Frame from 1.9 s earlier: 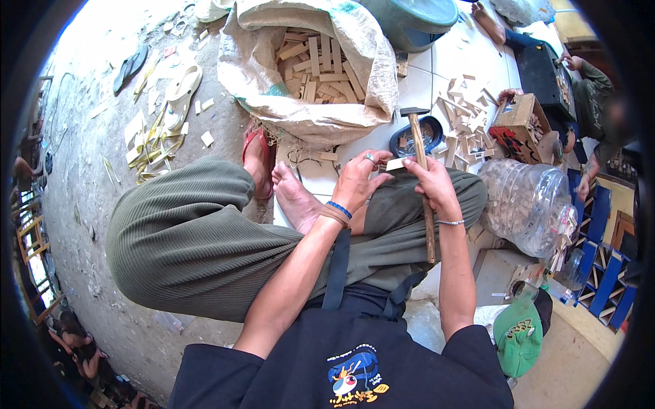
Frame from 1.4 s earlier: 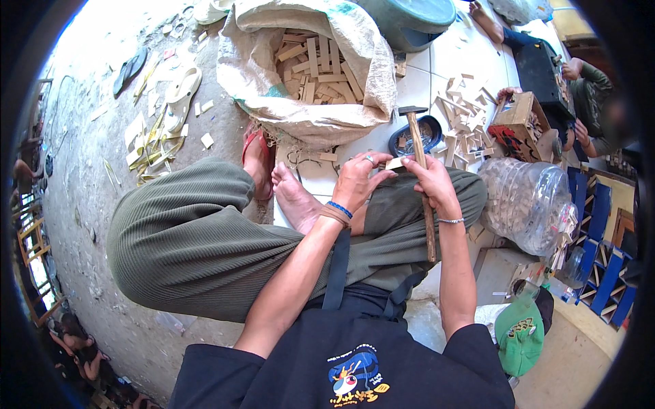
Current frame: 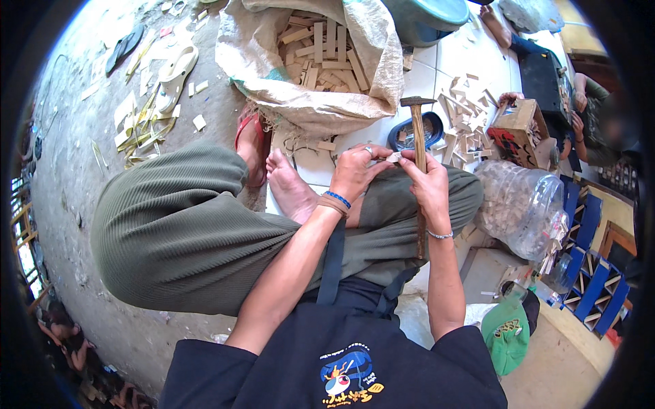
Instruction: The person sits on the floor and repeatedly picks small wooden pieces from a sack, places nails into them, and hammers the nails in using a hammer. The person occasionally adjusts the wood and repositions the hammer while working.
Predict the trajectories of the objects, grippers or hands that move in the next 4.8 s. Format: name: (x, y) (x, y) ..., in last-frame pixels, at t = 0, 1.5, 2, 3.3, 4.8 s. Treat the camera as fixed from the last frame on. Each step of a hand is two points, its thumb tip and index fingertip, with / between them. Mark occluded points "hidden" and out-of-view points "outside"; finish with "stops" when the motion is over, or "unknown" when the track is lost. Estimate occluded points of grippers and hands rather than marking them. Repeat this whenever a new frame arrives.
wooden-handled hammer: (421, 172) (409, 163) (404, 170) (425, 161) (405, 154)
left hand: (390, 165)/(387, 153) (391, 163)/(390, 152) (388, 163)/(387, 151) (393, 163)/(389, 151) (374, 137)/(374, 133)
right hand: (403, 158)/(404, 155) (400, 159)/(403, 157) (399, 166)/(399, 156) (409, 153)/(415, 146) (392, 154)/(395, 150)

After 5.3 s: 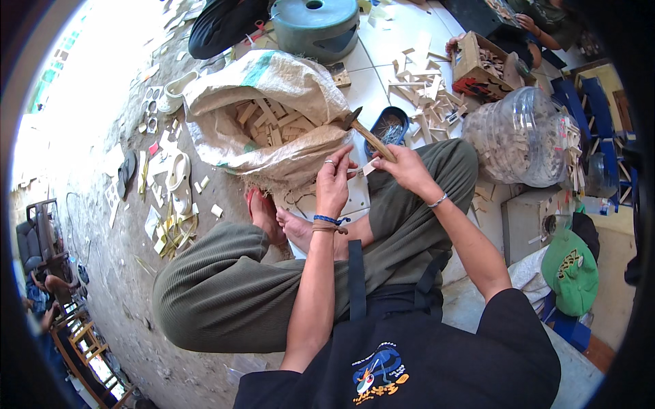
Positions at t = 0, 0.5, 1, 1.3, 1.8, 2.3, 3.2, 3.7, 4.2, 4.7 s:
wooden-handled hammer: (388, 155) (386, 155) (386, 156) (386, 156) (387, 155) (385, 155) (406, 183) stops
left hand: (348, 157)/(349, 149) (356, 166)/(356, 163) (356, 166)/(353, 163) (358, 167)/(355, 163) (358, 169)/(357, 165) (361, 172)/(351, 156) (364, 172)/(350, 161) (365, 173)/(354, 162) stops
right hand: (374, 163)/(377, 158) (375, 162)/(378, 157) (373, 162)/(378, 156) (373, 161)/(377, 156) (373, 161)/(377, 155) (373, 162)/(377, 157) (412, 195)/(403, 166) (410, 197)/(399, 173) stops

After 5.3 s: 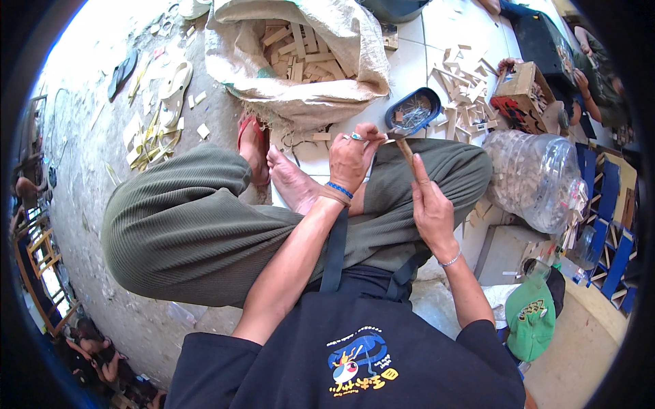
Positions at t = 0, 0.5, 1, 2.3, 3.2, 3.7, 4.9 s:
wooden-handled hammer: (417, 169) (415, 170) (425, 169) (424, 158) (416, 158) (422, 159) (417, 179)
right hand: (414, 186)/(419, 155) (417, 187)/(418, 155) (418, 185)/(425, 155) (407, 132)/(412, 128) (398, 131)/(398, 143) (407, 137)/(414, 139) (416, 190)/(423, 167)

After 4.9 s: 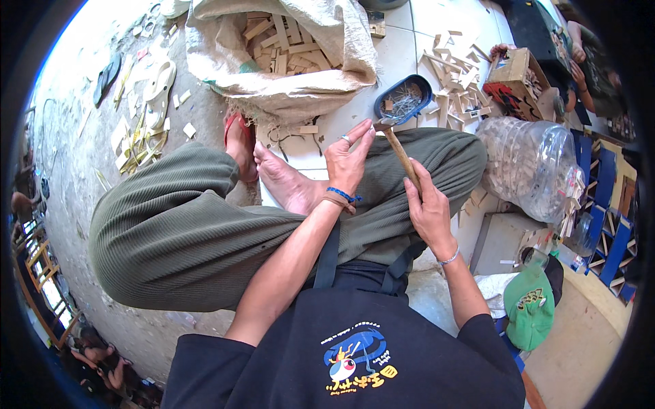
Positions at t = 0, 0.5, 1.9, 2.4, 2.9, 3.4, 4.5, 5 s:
wooden-handled hammer: (409, 170) (417, 166) (407, 173) (407, 174) (413, 170) (413, 167) (401, 165) (393, 166)
right hand: (408, 181)/(415, 157) (409, 181)/(419, 151) (406, 183)/(412, 153) (407, 183)/(413, 153) (413, 182)/(422, 153) (410, 183)/(421, 152) (399, 185)/(404, 155) (396, 185)/(400, 155)

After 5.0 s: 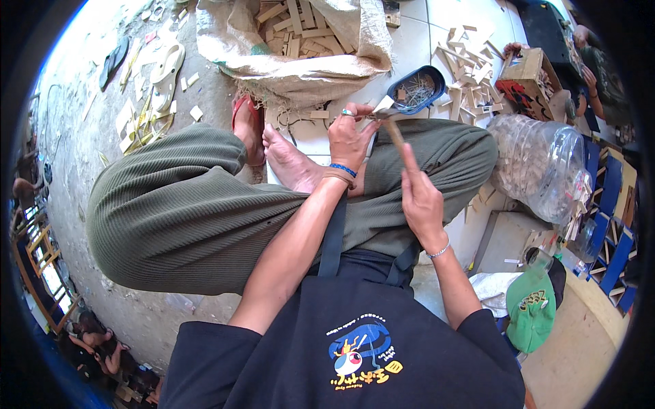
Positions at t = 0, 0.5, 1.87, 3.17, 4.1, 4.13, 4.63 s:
wooden-handled hammer: (404, 155) (421, 144) (512, 160) (459, 125) (503, 150) (505, 151) (515, 152)
small jointed wooden slat assembly: (378, 109) (385, 110) (474, 171) (422, 140) (458, 189) (459, 191) (466, 198)
left hand: (382, 120)/(368, 111) (389, 122)/(381, 107) (461, 196)/(475, 161) (399, 170)/(412, 144) (404, 204)/(450, 185) (405, 204)/(449, 187) (417, 211)/(451, 190)
right hand: (406, 175)/(412, 144) (418, 160)/(429, 135) (511, 145)/(497, 159) (440, 141)/(429, 147) (484, 193)/(460, 194) (487, 192)/(461, 197) (500, 191)/(474, 204)

